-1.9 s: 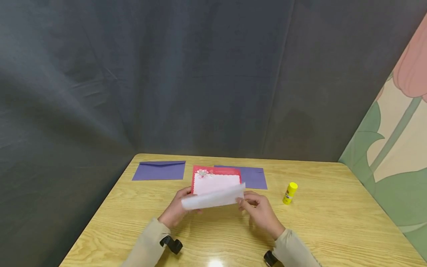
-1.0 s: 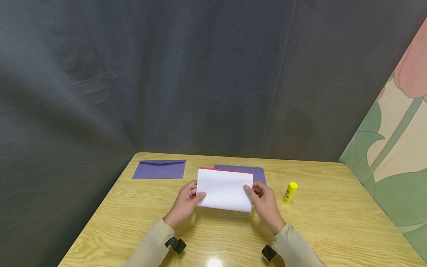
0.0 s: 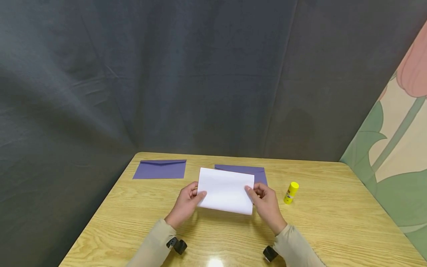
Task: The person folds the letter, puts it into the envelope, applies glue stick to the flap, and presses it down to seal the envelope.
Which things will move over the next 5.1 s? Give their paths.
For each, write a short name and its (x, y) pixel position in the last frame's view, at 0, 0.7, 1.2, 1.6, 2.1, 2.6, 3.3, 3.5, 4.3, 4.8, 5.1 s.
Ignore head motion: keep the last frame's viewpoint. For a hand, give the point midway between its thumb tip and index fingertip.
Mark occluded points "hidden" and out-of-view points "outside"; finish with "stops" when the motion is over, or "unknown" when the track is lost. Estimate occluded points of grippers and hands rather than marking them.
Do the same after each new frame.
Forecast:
white letter paper with red border: (225, 191) (236, 216) (233, 213) (227, 231) (230, 231) (236, 219) (233, 222) (221, 207) (217, 201) (226, 204) (229, 205)
left hand: (211, 189) (222, 197) (222, 194) (227, 205) (231, 212) (220, 211) (222, 201) (225, 204) (217, 199) (221, 198) (224, 199)
right hand: (251, 189) (241, 195) (244, 189) (233, 198) (239, 197) (250, 190) (236, 203) (223, 220) (227, 217) (240, 204) (240, 203)

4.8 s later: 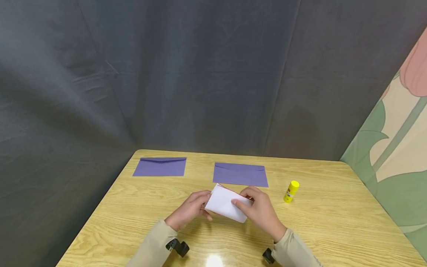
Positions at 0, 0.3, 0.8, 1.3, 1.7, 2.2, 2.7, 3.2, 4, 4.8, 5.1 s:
white letter paper with red border: (227, 202) (230, 204) (230, 206) (237, 225) (234, 219) (230, 222) (232, 221) (230, 217) (232, 232) (236, 211) (236, 207)
left hand: (221, 196) (224, 197) (224, 198) (230, 208) (226, 200) (226, 197) (226, 197) (228, 199) (235, 214) (228, 205) (224, 203)
right hand: (241, 203) (241, 201) (242, 201) (237, 203) (242, 199) (241, 201) (242, 200) (244, 197) (234, 203) (247, 189) (252, 190)

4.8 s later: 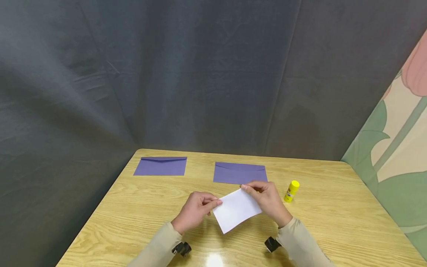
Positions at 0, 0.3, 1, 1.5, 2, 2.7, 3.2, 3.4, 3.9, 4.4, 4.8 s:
white letter paper with red border: (236, 210) (236, 207) (229, 198) (248, 225) (256, 228) (256, 229) (254, 237) (254, 237) (255, 238) (255, 234) (259, 238)
purple envelope: (161, 166) (161, 166) (161, 166) (161, 166) (160, 167) (176, 193) (202, 209) (215, 216) (219, 218) (222, 207) (221, 205)
left hand: (228, 204) (224, 202) (217, 194) (188, 179) (181, 176) (197, 206) (222, 225) (227, 229) (212, 218) (213, 210) (213, 209)
right hand: (247, 188) (252, 189) (251, 197) (260, 209) (264, 209) (268, 216) (267, 225) (269, 224) (268, 224) stops

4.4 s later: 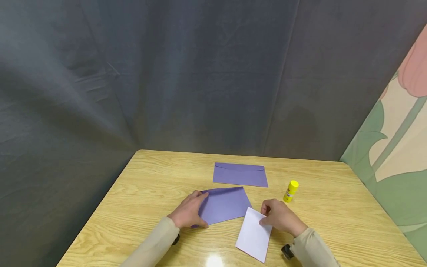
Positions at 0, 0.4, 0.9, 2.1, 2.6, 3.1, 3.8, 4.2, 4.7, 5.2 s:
white letter paper with red border: (255, 234) (259, 237) (241, 216) (230, 181) (229, 186) (231, 189) (240, 173) (243, 180) (240, 180) (244, 180)
purple envelope: (222, 206) (221, 205) (217, 203) (230, 207) (230, 209) (231, 211) (225, 193) (224, 188) stops
left hand: (213, 209) (213, 209) (212, 211) (218, 206) (218, 204) (216, 204) (214, 196) (217, 194) stops
right hand: (267, 220) (265, 221) (263, 213) (249, 186) (252, 189) (251, 191) (259, 185) stops

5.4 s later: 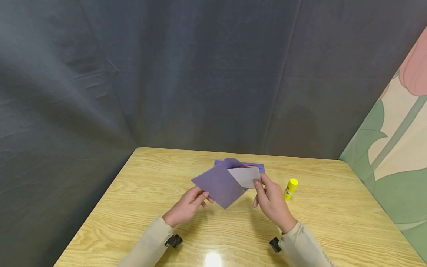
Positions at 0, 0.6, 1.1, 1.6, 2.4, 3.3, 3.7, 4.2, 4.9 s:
purple envelope: (222, 183) (225, 186) (227, 187) (228, 187) (230, 187) stops
left hand: (216, 191) (217, 195) (213, 193) (212, 191) (219, 191) (220, 191) (221, 190) stops
right hand: (257, 182) (256, 181) (254, 183) (253, 183) (246, 187) (245, 193) (246, 189) (248, 185) (246, 184)

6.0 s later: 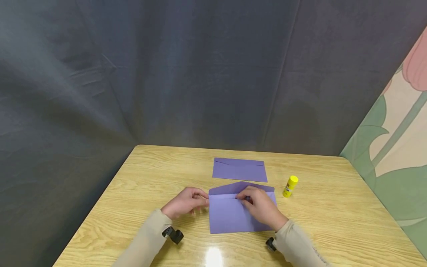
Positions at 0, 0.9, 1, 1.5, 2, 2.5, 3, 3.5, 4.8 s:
purple envelope: (241, 208) (237, 201) stops
yellow glue stick: (290, 187) (290, 187) (290, 187) (290, 187) (289, 188) (284, 188) (236, 195) (231, 200) (239, 195)
yellow glue stick cap: (293, 180) (293, 180) (293, 180) (293, 180) (292, 180) (286, 180) (235, 184) (228, 186) (189, 192)
left hand: (214, 200) (226, 216) (225, 217) (225, 217) (227, 217) (230, 208) (238, 182) (235, 184) (195, 194)
right hand: (244, 200) (242, 211) (242, 209) (297, 177) (295, 188) (285, 189) (238, 198) (232, 204) (241, 197)

